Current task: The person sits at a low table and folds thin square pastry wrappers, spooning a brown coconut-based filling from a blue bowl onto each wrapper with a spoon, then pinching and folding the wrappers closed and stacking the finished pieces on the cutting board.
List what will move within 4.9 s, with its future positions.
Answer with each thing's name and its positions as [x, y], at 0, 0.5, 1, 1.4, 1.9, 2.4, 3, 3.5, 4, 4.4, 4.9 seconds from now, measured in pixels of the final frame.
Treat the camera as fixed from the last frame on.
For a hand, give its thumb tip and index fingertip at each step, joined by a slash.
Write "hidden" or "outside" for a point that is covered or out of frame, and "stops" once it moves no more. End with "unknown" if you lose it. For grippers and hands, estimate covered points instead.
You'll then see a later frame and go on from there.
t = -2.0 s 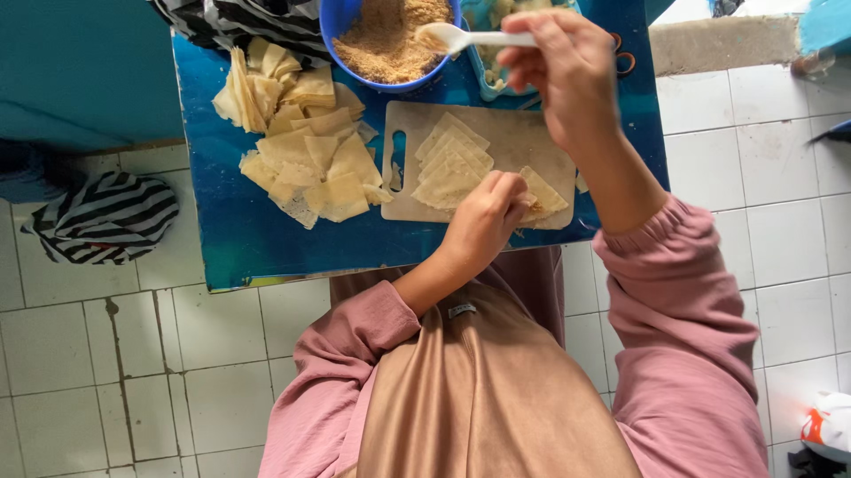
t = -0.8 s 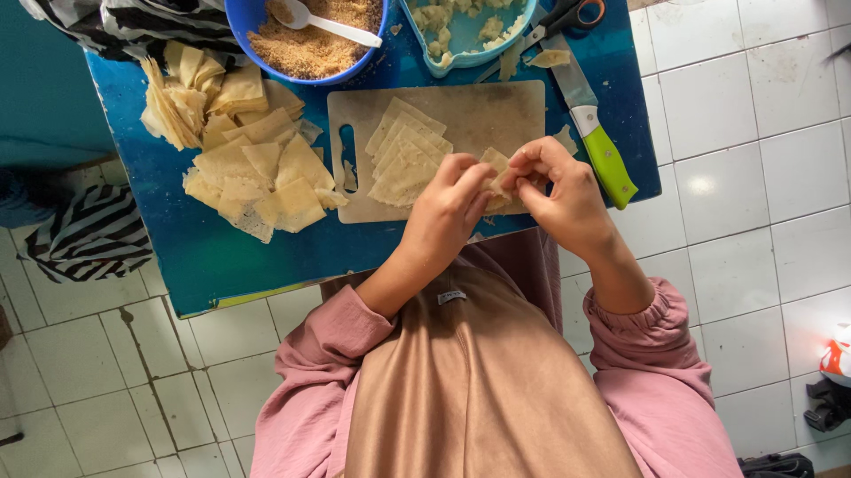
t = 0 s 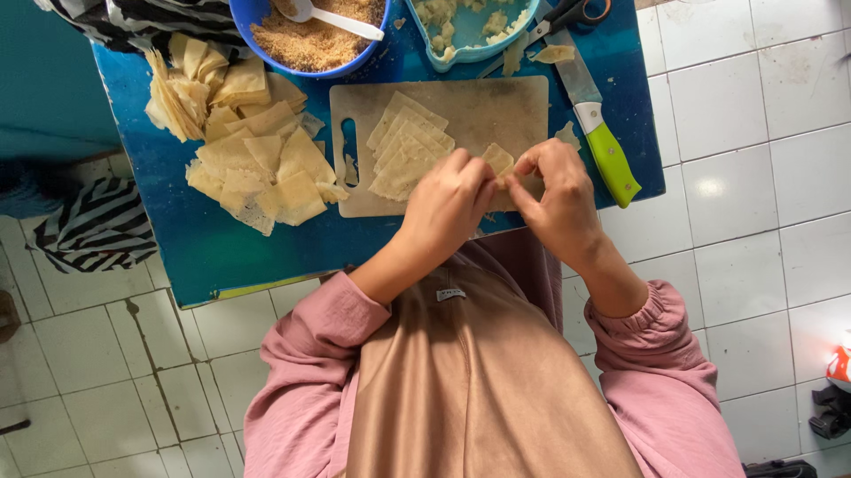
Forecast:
white plastic spoon: [328, 17] [328, 17] [328, 17] [328, 17] [328, 17] [328, 17] [328, 17] [328, 17] [328, 17] [328, 17] outside
thin pastry wrapper: [499, 171] [494, 169] [491, 167] [498, 165] [493, 158] [488, 140] hidden hidden hidden hidden hidden
thin pastry wrapper: [407, 169] [407, 169] [407, 169] [407, 169] [407, 169] [407, 169] [407, 169] [407, 169] [443, 162] [481, 168] [487, 154]
left hand: [494, 186]/[486, 177] [486, 186]/[479, 181] [483, 173]/[474, 152] [480, 180]/[487, 163] [466, 185]/[476, 141] [426, 146]/[434, 96] [381, 116]/[375, 114] [384, 122]/[374, 117] [388, 143]/[381, 137] [443, 174]/[430, 170] [468, 163]/[465, 156]
right hand: [511, 179]/[524, 169] [503, 184]/[506, 175] [501, 187]/[500, 174] [508, 179]/[511, 167] [503, 165]/[499, 152] [503, 150]/[496, 130] unknown

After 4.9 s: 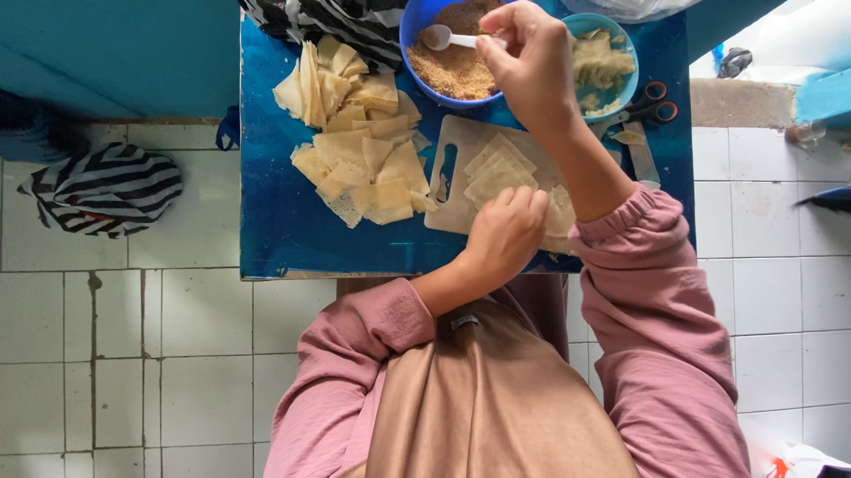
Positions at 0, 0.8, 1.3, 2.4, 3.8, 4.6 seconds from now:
white plastic spoon: [468, 41] [490, 66] [528, 68] [582, 245] [510, 66] [468, 74]
left hand: [535, 216]/[536, 210] [536, 214]/[538, 204] [533, 219]/[532, 207] [535, 229]/[535, 179] [552, 228]/[562, 174] [546, 236]/[552, 226]
right hand: [479, 42]/[487, 31] [520, 54]/[504, 51] [584, 67]/[561, 64] [621, 269]/[613, 256] [551, 61]/[531, 62] [574, 232]/[579, 228]

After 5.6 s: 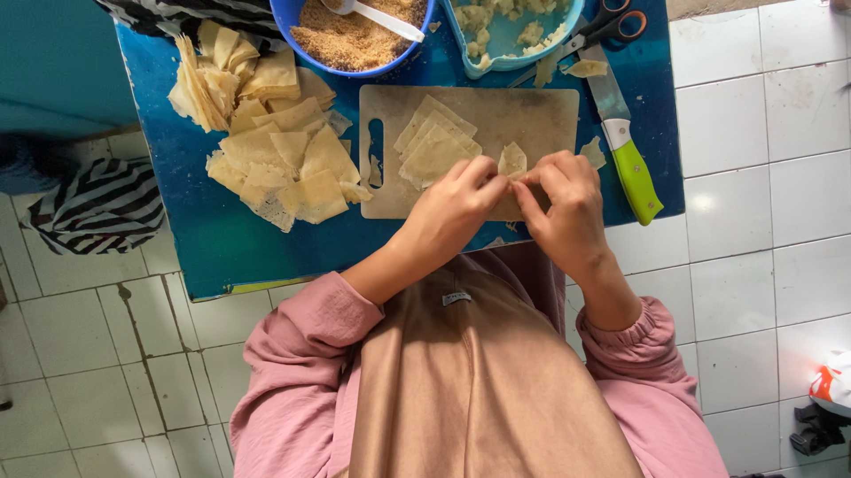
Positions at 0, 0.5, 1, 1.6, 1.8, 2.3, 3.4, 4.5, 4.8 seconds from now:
white plastic spoon: [371, 13] [371, 13] [371, 13] [371, 13] [371, 13] [371, 13] [371, 13] outside outside
thin pastry wrapper: [512, 166] [514, 166] [513, 172] [511, 159] [512, 160] [518, 147] hidden hidden hidden
thin pastry wrapper: [436, 153] [436, 153] [436, 153] [436, 153] [436, 153] [436, 153] [436, 153] [501, 167] [506, 170]
left hand: [491, 201]/[501, 185] [499, 191]/[496, 181] [502, 173]/[504, 162] [506, 166]/[500, 153] [507, 166]/[516, 147] [491, 166]/[509, 138] [417, 106]/[408, 95] [469, 175]/[469, 166] [495, 179]/[487, 167]
right hand: [518, 187]/[525, 182] [517, 191]/[522, 181] [521, 173]/[520, 166] [517, 174]/[521, 164] [519, 168]/[520, 157] [525, 152]/[526, 140] outside [397, 3]/outside outside

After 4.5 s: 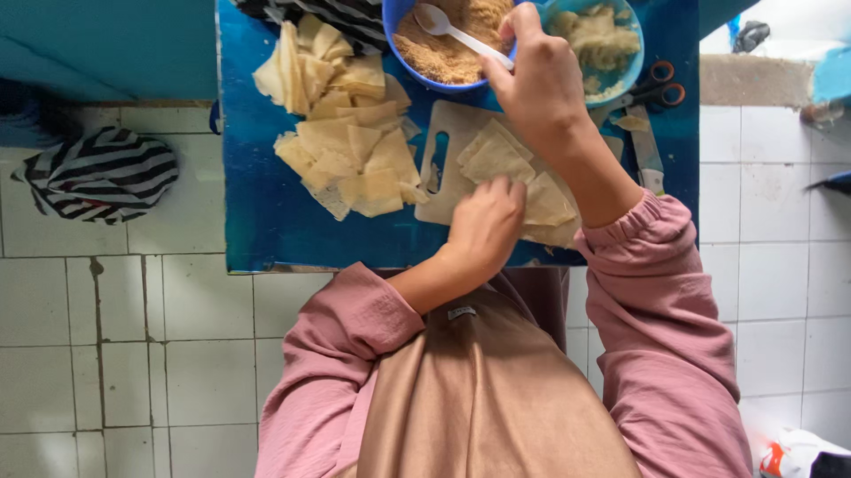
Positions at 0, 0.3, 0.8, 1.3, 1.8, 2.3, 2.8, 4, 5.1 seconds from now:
white plastic spoon: [465, 39] [457, 11] [490, 10] [494, 32] [583, 185] [563, 228] [589, 204] [472, 44] [472, 44]
left hand: [510, 206]/[512, 198] [534, 213]/[530, 201] [522, 209]/[528, 196] [519, 208]/[525, 191] [511, 210]/[515, 187] [509, 210]/[511, 177] [522, 211]/[525, 174] [530, 218]/[523, 211] [521, 226]/[525, 212]
right hand: [485, 50]/[506, 34] [467, 14]/[466, 7] outside/[500, 3] [533, 12]/[506, 23] [646, 196]/[619, 185] [605, 250]/[593, 234] [650, 213]/[626, 207] [557, 212]/[563, 208] [538, 217]/[545, 211]

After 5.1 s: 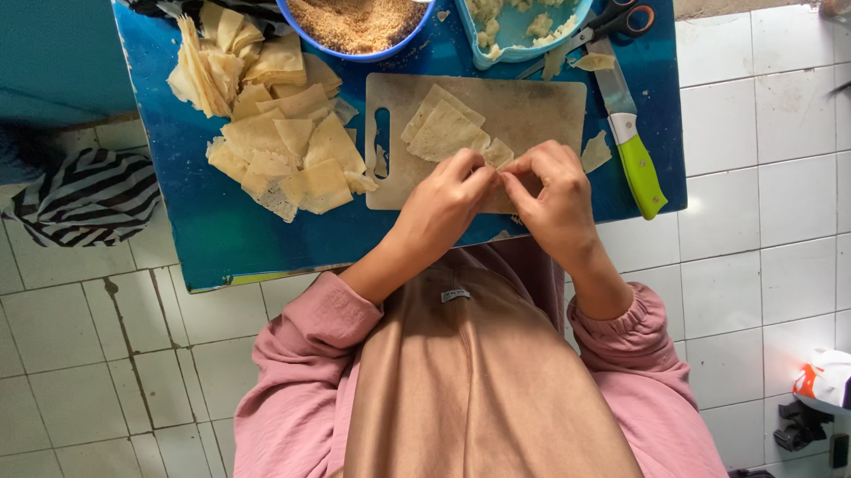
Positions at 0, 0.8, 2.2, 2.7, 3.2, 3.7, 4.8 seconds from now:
thin pastry wrapper: [499, 161] [499, 161] [501, 162] [494, 147] [530, 72] hidden hidden
thin pastry wrapper: [445, 131] [445, 131] [445, 131] [445, 131] [445, 131] [445, 131] [494, 150]
left hand: [488, 191]/[490, 174] [482, 180]/[484, 172] [487, 174]/[498, 150] [468, 133]/[475, 105] [435, 112]/[426, 97] [421, 102]/[414, 99] [475, 154]/[464, 148]
right hand: [508, 177]/[514, 170] [505, 182]/[504, 173] [508, 173]/[506, 161] [505, 165]/[507, 141] [540, 85]/[542, 70] [496, 48]/[497, 44] outside

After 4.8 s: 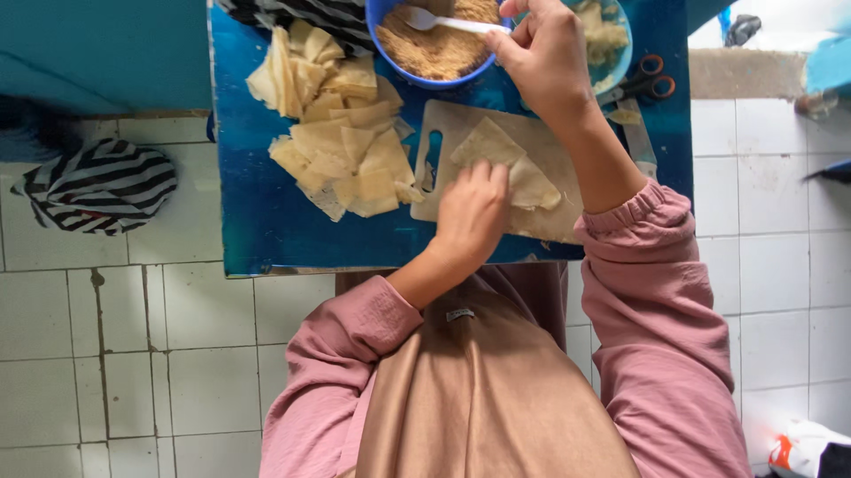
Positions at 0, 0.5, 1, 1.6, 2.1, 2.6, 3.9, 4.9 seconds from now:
white plastic spoon: [455, 23] [447, 20] [543, 92] [541, 218] [556, 174] hidden hidden hidden
thin pastry wrapper: [532, 186] [528, 189] [516, 197] [519, 197] [519, 203] [519, 201] [510, 197] [506, 193]
left hand: [506, 189]/[499, 182] [506, 196]/[508, 182] [486, 195]/[486, 182] [482, 198]/[481, 177] [496, 201]/[495, 184] [503, 203]/[497, 193] [495, 225]/[499, 208] [496, 192]/[487, 188]
right hand: [493, 32]/[507, 15] [484, 4]/[468, 18] [612, 96]/[591, 96] [585, 239]/[582, 233] [618, 178]/[601, 174] [548, 79]/[547, 87] [521, 214]/[519, 205] [513, 197]/[517, 190]

